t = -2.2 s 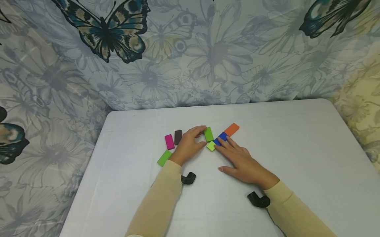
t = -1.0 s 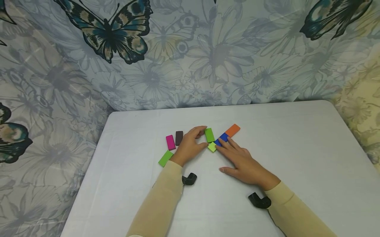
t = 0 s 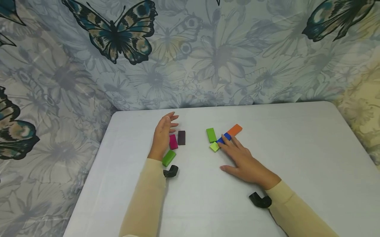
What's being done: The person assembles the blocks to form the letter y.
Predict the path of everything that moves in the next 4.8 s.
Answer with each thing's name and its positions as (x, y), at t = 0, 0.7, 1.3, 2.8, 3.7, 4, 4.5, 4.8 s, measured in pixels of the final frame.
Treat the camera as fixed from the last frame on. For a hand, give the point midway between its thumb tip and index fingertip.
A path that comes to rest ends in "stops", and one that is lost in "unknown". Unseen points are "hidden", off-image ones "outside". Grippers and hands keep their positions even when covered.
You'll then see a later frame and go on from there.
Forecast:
dark brown block: (182, 138) (182, 138) (182, 137) (179, 131) (180, 126) (181, 126) (185, 121) (188, 120)
left hand: (177, 115) (178, 123) (188, 136) (184, 130) (186, 126) (185, 126) (190, 121) (192, 120)

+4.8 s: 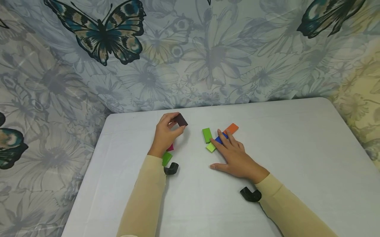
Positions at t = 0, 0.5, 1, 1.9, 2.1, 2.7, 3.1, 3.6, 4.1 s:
dark brown block: (181, 120) (187, 118) (194, 117) (201, 122) stops
left hand: (187, 120) (192, 118) (199, 117) (205, 120) (205, 119) (208, 119) (208, 120) (208, 120) (202, 115)

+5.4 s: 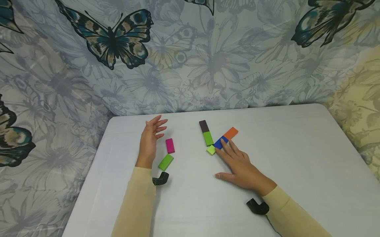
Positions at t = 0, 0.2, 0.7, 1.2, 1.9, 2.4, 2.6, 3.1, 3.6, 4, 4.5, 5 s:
magenta block: (170, 146) (170, 146) (170, 146) (170, 146) (169, 142) (169, 142) (169, 142) (169, 142) (168, 141) (168, 139) (173, 137) (179, 138)
left hand: (161, 117) (160, 123) (168, 133) (178, 140) (176, 141) (176, 141) (176, 141) (176, 141) (176, 140) (175, 138) (180, 136) (186, 138)

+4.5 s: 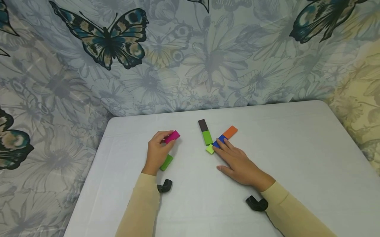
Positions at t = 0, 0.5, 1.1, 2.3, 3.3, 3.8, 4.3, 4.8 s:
magenta block: (172, 137) (178, 138) (190, 147) (202, 158) stops
left hand: (179, 136) (185, 137) (197, 146) (205, 157) (205, 157) (205, 157) (205, 151) (190, 141)

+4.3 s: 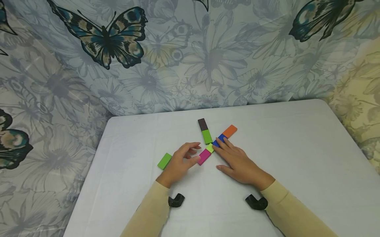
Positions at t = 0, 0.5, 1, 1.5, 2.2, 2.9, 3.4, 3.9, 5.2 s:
green rectangular block: (164, 161) (164, 161) (164, 161) (164, 161) (164, 161) (165, 162) (165, 160) (165, 160) (185, 164)
left hand: (205, 151) (189, 140) (176, 136) (161, 136) (161, 150) (171, 158) (171, 160) (171, 160) (190, 164)

